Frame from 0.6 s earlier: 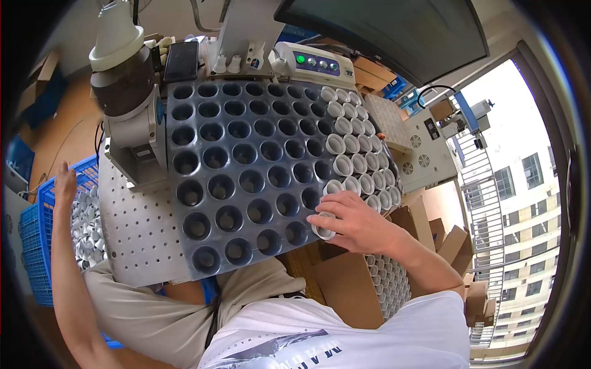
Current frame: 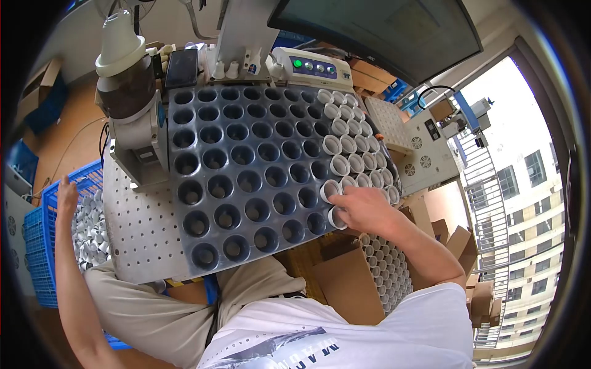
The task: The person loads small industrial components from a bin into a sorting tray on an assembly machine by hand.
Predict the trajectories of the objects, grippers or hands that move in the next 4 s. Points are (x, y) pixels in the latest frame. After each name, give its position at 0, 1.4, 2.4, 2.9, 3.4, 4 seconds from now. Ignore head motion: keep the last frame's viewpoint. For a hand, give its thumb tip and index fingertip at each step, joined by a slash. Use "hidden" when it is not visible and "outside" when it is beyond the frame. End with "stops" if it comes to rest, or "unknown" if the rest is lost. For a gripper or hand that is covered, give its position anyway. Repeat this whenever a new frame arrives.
white plastic lamp housing: (338, 218) (355, 211) hidden hidden hidden hidden
white plastic lamp housing: (119, 39) (119, 39) (119, 39) (34, 129) hidden hidden
white plastic lamp housing: hidden (280, 149) (221, 16) (131, 47) (138, 49) (138, 49)
white plastic lamp housing: hidden (185, 101) (185, 101) (185, 101) (187, 104) (197, 95)
right hand: (344, 213)/(342, 205) (276, 158)/(273, 137) outside (98, 42)/(114, 26) (197, 92)/(183, 74) (197, 98)/(203, 88)

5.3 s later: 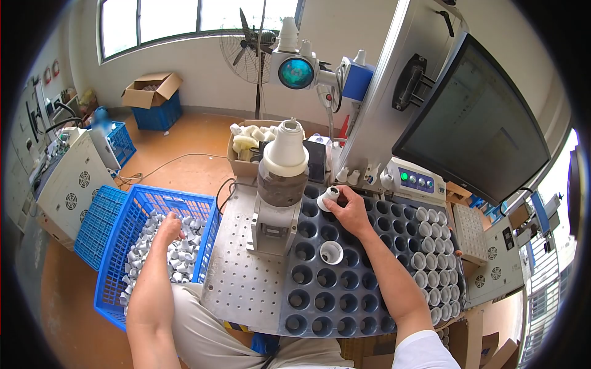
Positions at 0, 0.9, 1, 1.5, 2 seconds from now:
white plastic lamp housing: (288, 142) (288, 142) (288, 142) (288, 142) (170, 153)
white plastic lamp housing: (328, 199) (328, 199) (328, 200) (344, 173) (284, 145)
left hand: (174, 222)/(177, 218) (177, 220)/(180, 218) (179, 217)/(182, 215) (216, 142)/(213, 139) (156, 138)/(168, 148)
right hand: (327, 201)/(331, 193) (327, 201)/(331, 193) (327, 201)/(331, 193) (344, 173)/(344, 167) (281, 151)/(288, 138)

